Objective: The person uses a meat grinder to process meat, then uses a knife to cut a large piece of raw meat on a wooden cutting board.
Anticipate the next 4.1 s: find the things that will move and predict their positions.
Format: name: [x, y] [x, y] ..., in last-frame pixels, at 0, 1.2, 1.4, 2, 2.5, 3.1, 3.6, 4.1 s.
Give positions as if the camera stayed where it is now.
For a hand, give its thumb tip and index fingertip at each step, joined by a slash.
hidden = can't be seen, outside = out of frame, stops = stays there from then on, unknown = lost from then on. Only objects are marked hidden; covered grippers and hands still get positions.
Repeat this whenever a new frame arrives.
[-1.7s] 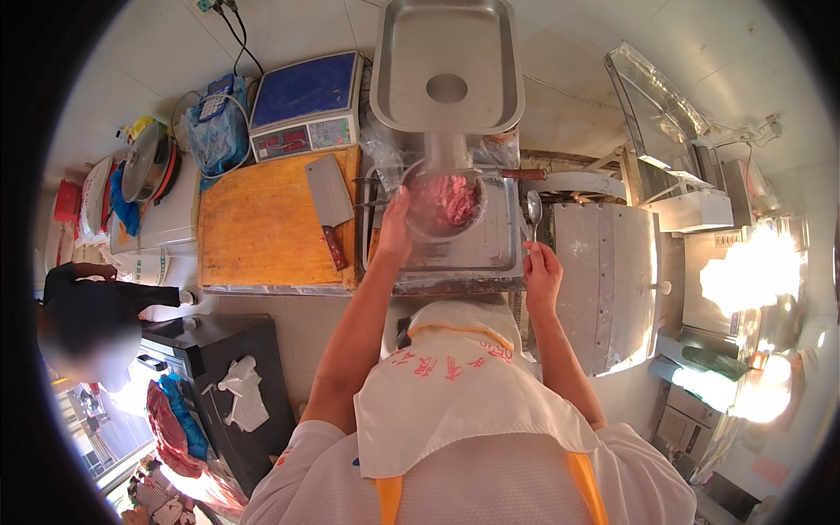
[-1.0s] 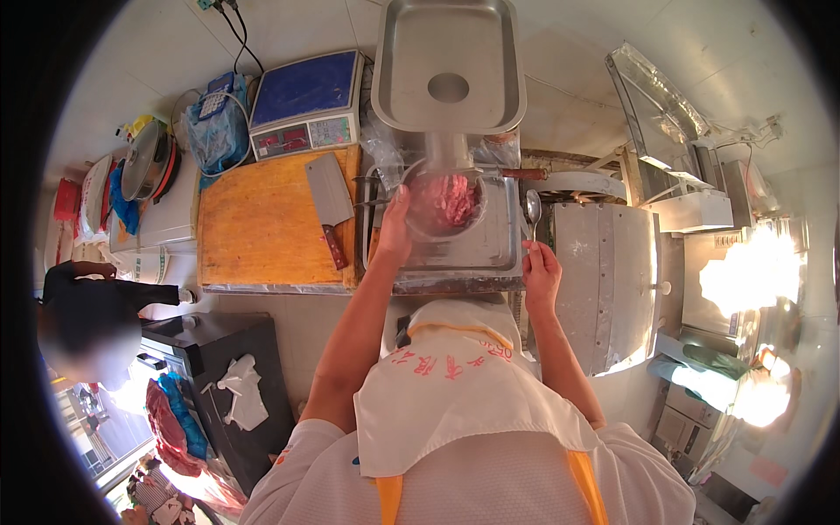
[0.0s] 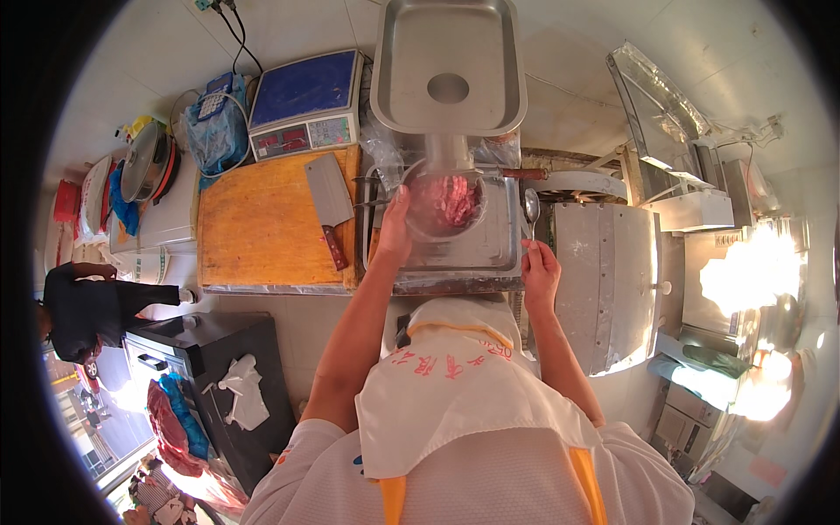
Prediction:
round metal bowl: [444, 199] [442, 203] [442, 201] [446, 204] [444, 204] [437, 210] [435, 210] [372, 243]
metal spoon: [532, 217] [481, 227] [475, 219] [453, 217] [464, 214] [458, 218] [458, 230] [465, 216]
pink ground meat: [449, 201] [451, 203] [454, 202] [457, 206] [452, 214] [442, 216] [438, 212] [370, 246]
left hand: [399, 189]/[410, 186] [402, 184]/[420, 184] [404, 181]/[422, 182] [407, 182]/[426, 184] [404, 186]/[421, 184] [401, 193]/[416, 189] [399, 196]/[412, 194] [340, 225]/[354, 223]
right hand: [533, 244]/[522, 246] [486, 255]/[489, 242] [477, 248]/[481, 236] [461, 257]/[458, 239] [493, 248]/[487, 231] [479, 253]/[472, 237] [479, 255]/[476, 241] [492, 230]/[486, 229]

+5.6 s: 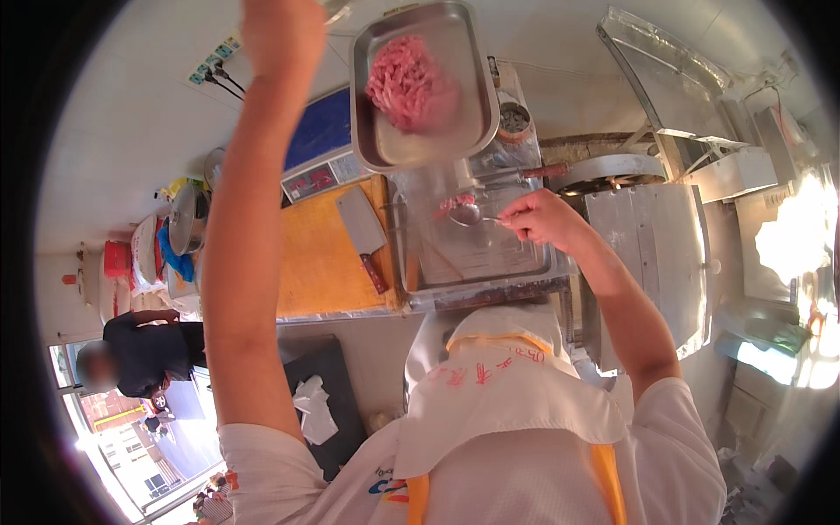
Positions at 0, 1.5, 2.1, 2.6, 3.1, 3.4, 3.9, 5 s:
round metal bowl: [328, 10] [471, 214] [478, 208] [476, 208] [476, 207] [474, 205] [472, 204] [465, 206]
metal spoon: [479, 217] [447, 89] [451, 116] [450, 104] [449, 93] [421, 63] [428, 45] [406, 86]
pink ground meat: [409, 84] [385, 86] [380, 80] [383, 75] [390, 81] [382, 78] [400, 68] [382, 73]
left hand: [308, 1]/outside [445, 222]/[443, 219] [448, 215]/[450, 213] [446, 216]/[446, 214] [447, 215]/[445, 210] [445, 215]/[444, 211] [445, 216]/[443, 211] [439, 211]/[438, 207]
right hand: [504, 224]/[502, 223] [481, 83]/[474, 84] [476, 101]/[470, 104] [446, 108]/[452, 113] [476, 92]/[475, 100] [450, 70]/[449, 78] [453, 45]/[447, 45] [436, 91]/[442, 96]

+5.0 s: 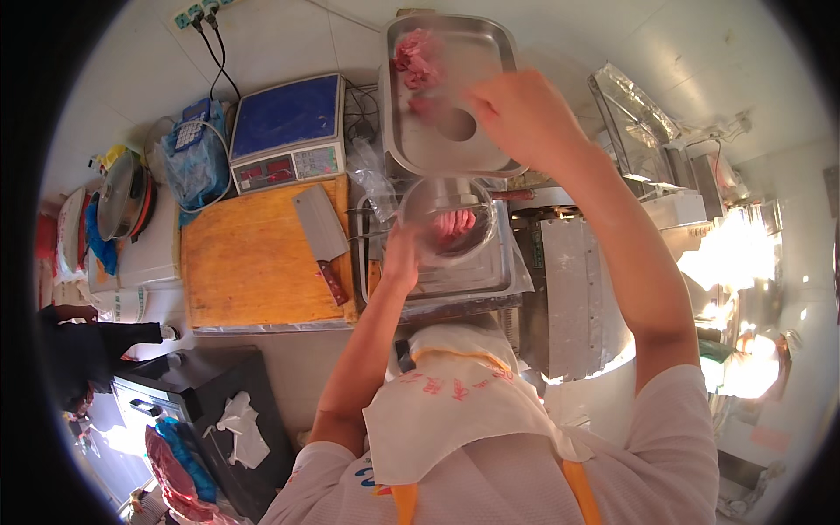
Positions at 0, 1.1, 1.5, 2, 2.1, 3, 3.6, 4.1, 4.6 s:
metal spoon: [454, 92] [462, 101] [459, 96] [443, 91] [467, 95] [491, 120] [479, 131] [542, 102] [527, 241]
pink ground meat: [420, 70] [439, 87] [443, 103] [438, 107] [451, 109] [460, 231] [453, 231] [448, 231] [443, 232]
left hand: [419, 222]/[418, 217] [419, 229]/[413, 226] [419, 231]/[417, 226] [421, 229]/[417, 224] [420, 229]/[415, 226] [421, 232]/[414, 230] [415, 235]/[407, 234] [414, 234]/[407, 232] [404, 242]/[401, 239]
right hand: [486, 107]/[484, 112] [508, 94]/[497, 95] [498, 90]/[498, 100] [476, 89]/[476, 90] [505, 92]/[498, 89] [534, 131]/[525, 127] [518, 131]/[507, 119] [593, 161]/[583, 146] [541, 262]/[535, 254]

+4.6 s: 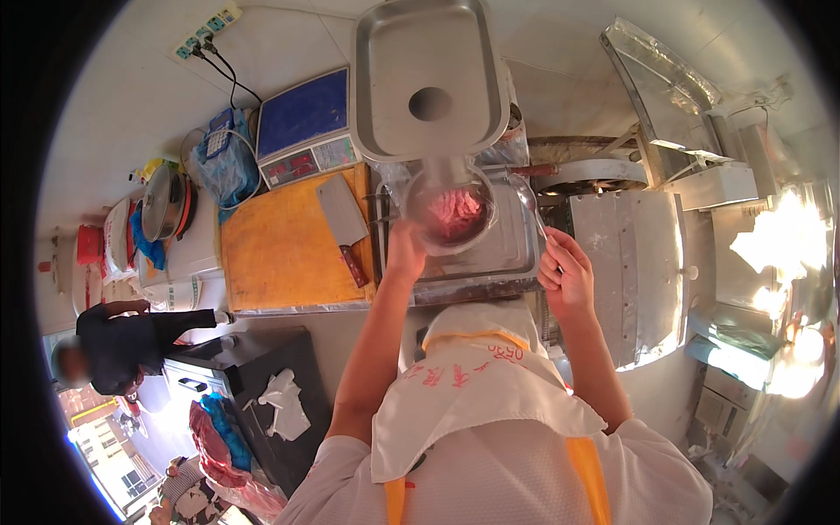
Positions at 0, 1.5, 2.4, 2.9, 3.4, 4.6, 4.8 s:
right hand: [552, 240]/[545, 232] [541, 250]/[537, 240] [541, 256]/[537, 245] [541, 258]/[537, 247] unknown

